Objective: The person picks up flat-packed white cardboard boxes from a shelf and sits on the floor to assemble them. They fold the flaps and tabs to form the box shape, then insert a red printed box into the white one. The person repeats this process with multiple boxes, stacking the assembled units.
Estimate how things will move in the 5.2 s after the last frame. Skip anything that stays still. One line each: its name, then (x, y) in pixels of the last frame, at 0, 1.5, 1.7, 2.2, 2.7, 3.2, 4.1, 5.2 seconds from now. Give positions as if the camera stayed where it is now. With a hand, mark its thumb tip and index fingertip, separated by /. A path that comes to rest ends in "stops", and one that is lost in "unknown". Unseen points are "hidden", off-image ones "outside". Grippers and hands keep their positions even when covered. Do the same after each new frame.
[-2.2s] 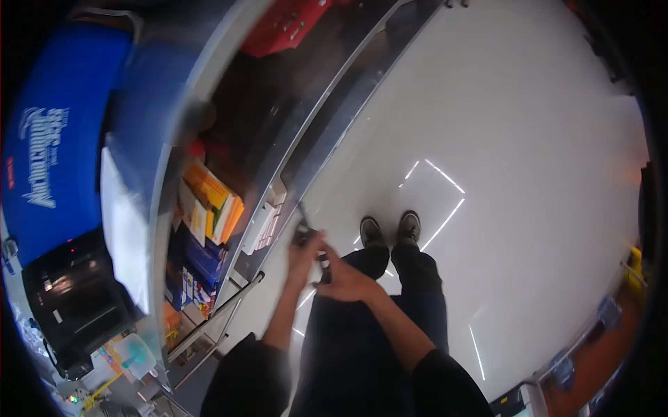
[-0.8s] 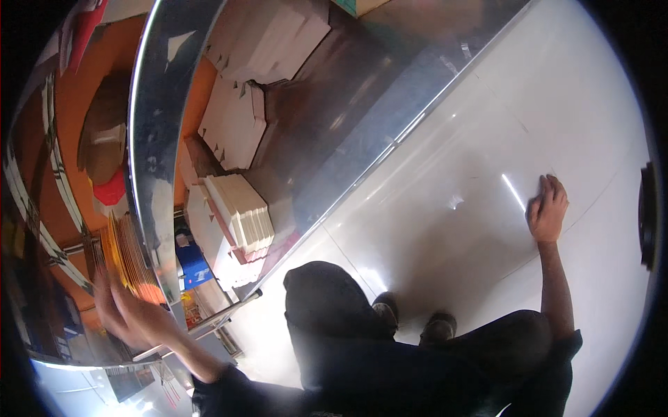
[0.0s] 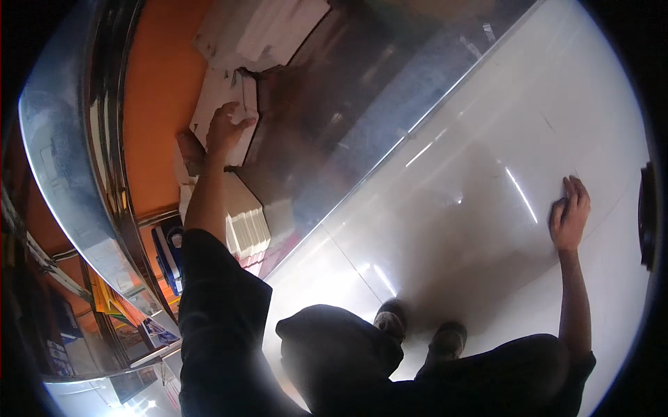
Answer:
bunch of flat red-and-white box blanks: (227, 109) (203, 110) (226, 115) (235, 114) (235, 114) (235, 114) (227, 112) (220, 212)
flat red-and-white box blank: (250, 26) (250, 26) (250, 26) (254, 20) (204, 13) (225, 10) (252, 34) hidden
left hand: (254, 119)/(235, 103) (194, 117)/(182, 110) (244, 106)/(229, 92) (254, 44)/(239, 30) (171, 49)/(167, 44) (217, 34)/(211, 29) (242, 132)/(242, 141) (197, 227)/(196, 212)
right hand: (567, 201)/(570, 178) (570, 199)/(573, 176) (568, 198)/(571, 177) (566, 201)/(571, 179) (566, 201)/(570, 179) (568, 204)/(572, 180) (571, 200)/(574, 178) (582, 200)/(582, 183)

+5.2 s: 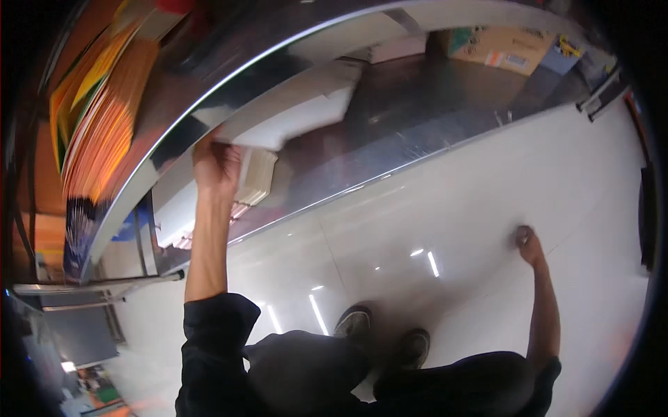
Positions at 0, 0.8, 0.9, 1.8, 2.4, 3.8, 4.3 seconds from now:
bunch of flat red-and-white box blanks: (287, 109) (436, 260) (450, 264) (392, 355) (316, 350) (325, 343) (423, 366)
left hand: (210, 126)/(215, 113) (335, 230)/(358, 200) (346, 250)/(372, 203) (246, 380)/(268, 334) (248, 310)/(242, 283) (249, 344)/(245, 319) (346, 358)/(354, 332)
right hand: (520, 240)/(521, 228) (540, 275)/(532, 271) (549, 285)/(538, 278) (484, 382)/(494, 364) (362, 388)/(379, 374) (380, 383)/(398, 368) (444, 416)/(459, 410)

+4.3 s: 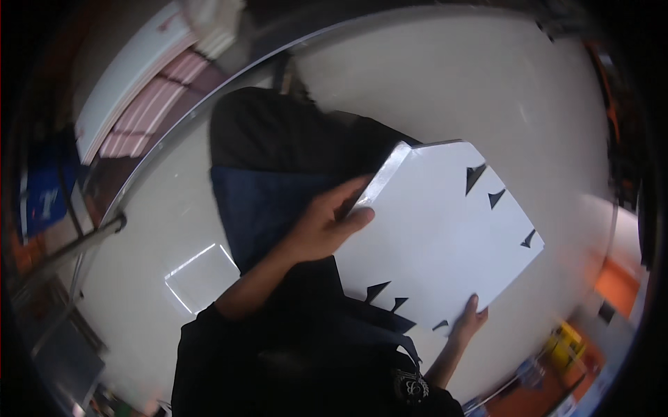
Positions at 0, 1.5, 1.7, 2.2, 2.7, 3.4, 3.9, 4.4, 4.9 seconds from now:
bunch of flat red-and-white box blanks: (438, 235) (421, 237) (422, 238) (429, 240) (430, 234) (428, 238) (418, 242) stops
left hand: (372, 215)/(371, 179) (361, 199)/(364, 198) (362, 198)/(365, 199) (374, 199)/(377, 203) (374, 192)/(378, 203) (372, 192)/(374, 202) (339, 194)/(354, 187) (329, 178)/(350, 182) (326, 179)/(350, 182)
right hand: (472, 296)/(480, 289) (459, 296)/(459, 283) (457, 297)/(460, 286) (464, 301)/(467, 288) unknown

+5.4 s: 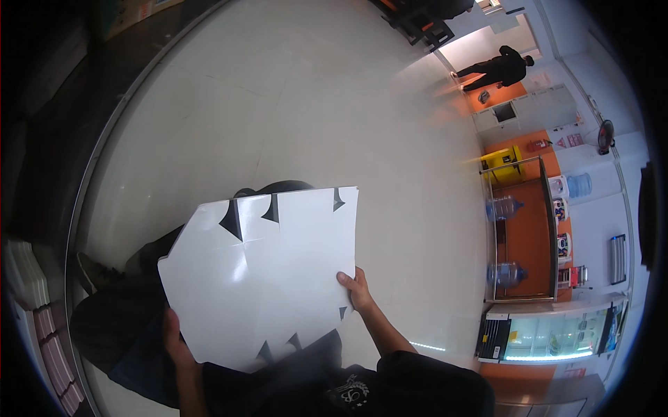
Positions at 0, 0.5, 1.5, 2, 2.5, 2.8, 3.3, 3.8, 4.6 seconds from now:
bunch of flat red-and-white box blanks: (266, 276) (267, 276) (267, 277) (234, 263) (280, 250) (302, 226) (285, 269) (275, 271) (274, 271)
left hand: (167, 311)/(183, 293) (168, 312)/(185, 296) (169, 311)/(187, 298) (186, 392)/(173, 342) (201, 213)/(162, 107) (207, 274)/(171, 206) (233, 331)/(214, 316) (222, 324)/(193, 301) (221, 311)/(192, 299)
right hand: (338, 275)/(331, 264) (339, 274)/(333, 264) (341, 273)/(334, 263) (327, 276)/(327, 264) (284, 294)/(263, 306) (388, 234)/(353, 243) (375, 227)/(363, 230) (369, 222)/(355, 221) (371, 223)/(356, 221)

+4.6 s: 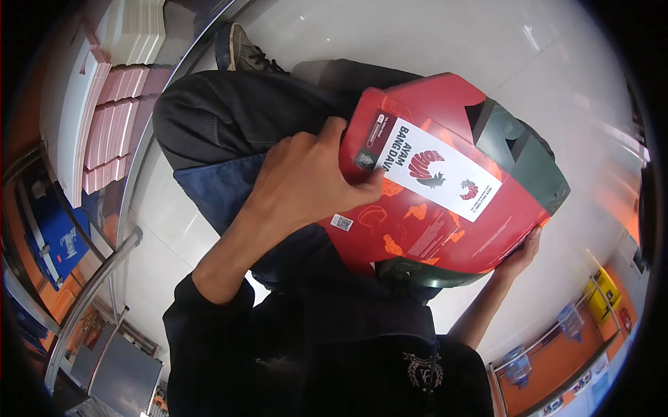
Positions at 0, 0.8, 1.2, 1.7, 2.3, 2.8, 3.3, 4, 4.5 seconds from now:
bunch of flat red-and-white box blanks: (444, 185) (443, 185) (443, 185) (447, 191) (441, 196) (445, 202) (441, 199) (439, 191) (443, 184)
left hand: (366, 178)/(340, 138) (365, 180)/(347, 133) (364, 176)/(348, 139) (366, 174)/(347, 138) (362, 171)/(346, 143) (358, 166)/(343, 137) (355, 167)/(340, 137) (355, 170)/(338, 137) (371, 175)/(343, 132)
right hand: (540, 230)/(529, 212) (539, 230)/(528, 212) (539, 230)/(527, 212) (539, 232)/(535, 215) (545, 212)/(569, 212) (399, 198)/(433, 150) (401, 148)/(449, 107) (457, 170)/(474, 129) (546, 215)/(550, 206)

